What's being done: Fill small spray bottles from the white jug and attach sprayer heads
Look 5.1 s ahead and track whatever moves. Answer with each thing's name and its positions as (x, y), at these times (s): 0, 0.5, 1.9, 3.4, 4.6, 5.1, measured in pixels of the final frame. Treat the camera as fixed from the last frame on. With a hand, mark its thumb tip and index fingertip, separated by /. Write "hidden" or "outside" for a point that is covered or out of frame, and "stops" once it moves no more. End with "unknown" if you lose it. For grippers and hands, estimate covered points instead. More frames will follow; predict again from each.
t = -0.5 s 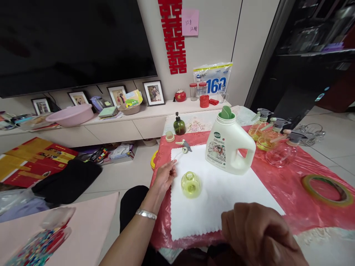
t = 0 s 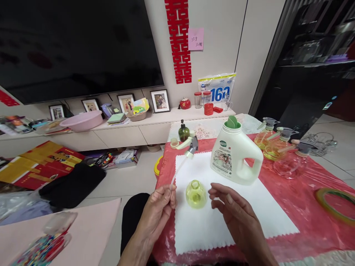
gray trigger sprayer head: (191, 144) (240, 182) (197, 171) (195, 179) stops
left hand: (173, 190)/(175, 189) (203, 225)/(206, 231) (188, 200)/(184, 190) (193, 193)/(192, 182) (195, 188)/(195, 183) (192, 187)/(195, 180)
right hand: (227, 195)/(215, 187) (236, 203)/(232, 193) (194, 181)/(192, 178) (192, 186)/(191, 182) (198, 189)/(190, 179) (197, 188)/(190, 180)

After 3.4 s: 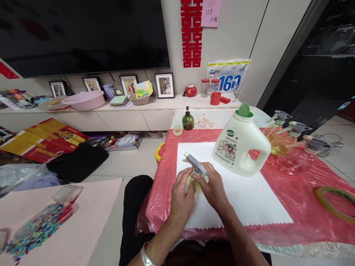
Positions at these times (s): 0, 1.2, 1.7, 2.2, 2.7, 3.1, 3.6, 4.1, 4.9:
left hand: (194, 178)/(194, 168) (197, 174)/(197, 169) (194, 173)/(197, 167) (198, 175)/(197, 168) (198, 174)/(197, 171) (199, 173)/(198, 170) (196, 175)/(196, 168) stops
right hand: (195, 172)/(193, 168) (200, 176)/(193, 166) stops

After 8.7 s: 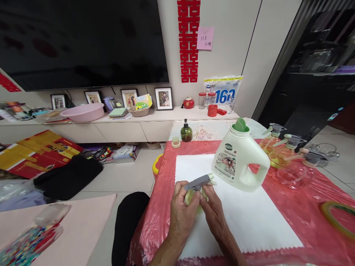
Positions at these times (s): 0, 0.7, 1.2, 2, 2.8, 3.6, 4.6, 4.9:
left hand: (196, 192)/(197, 186) (200, 190)/(193, 185) (198, 191)/(195, 184) (199, 191)/(196, 183) (200, 191)/(194, 184) (199, 190)/(195, 184) (191, 196)/(191, 185) (193, 202)/(189, 188)

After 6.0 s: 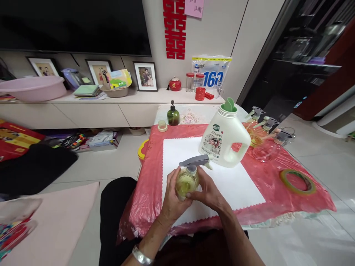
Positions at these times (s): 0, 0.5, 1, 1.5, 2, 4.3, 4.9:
small yellow spray bottle: (186, 183) (188, 185) (203, 185) (276, 169) (276, 167) (272, 168) (272, 168)
gray trigger sprayer head: (195, 162) (199, 162) (237, 168) (311, 160) (297, 158) hidden (286, 156)
dark green pump bottle: (173, 116) (173, 116) (173, 116) (173, 116) (173, 116) hidden (187, 171)
left hand: (194, 194)/(178, 168) (195, 199)/(184, 172) (198, 201)/(188, 172) (194, 192)/(192, 176) (193, 192)/(192, 178) unknown
right hand: (186, 194)/(187, 167) (189, 196)/(190, 170) (203, 196)/(210, 166) (270, 164)/(283, 164) (268, 161)/(287, 162) (240, 175)/(243, 174) (196, 173)/(199, 159)

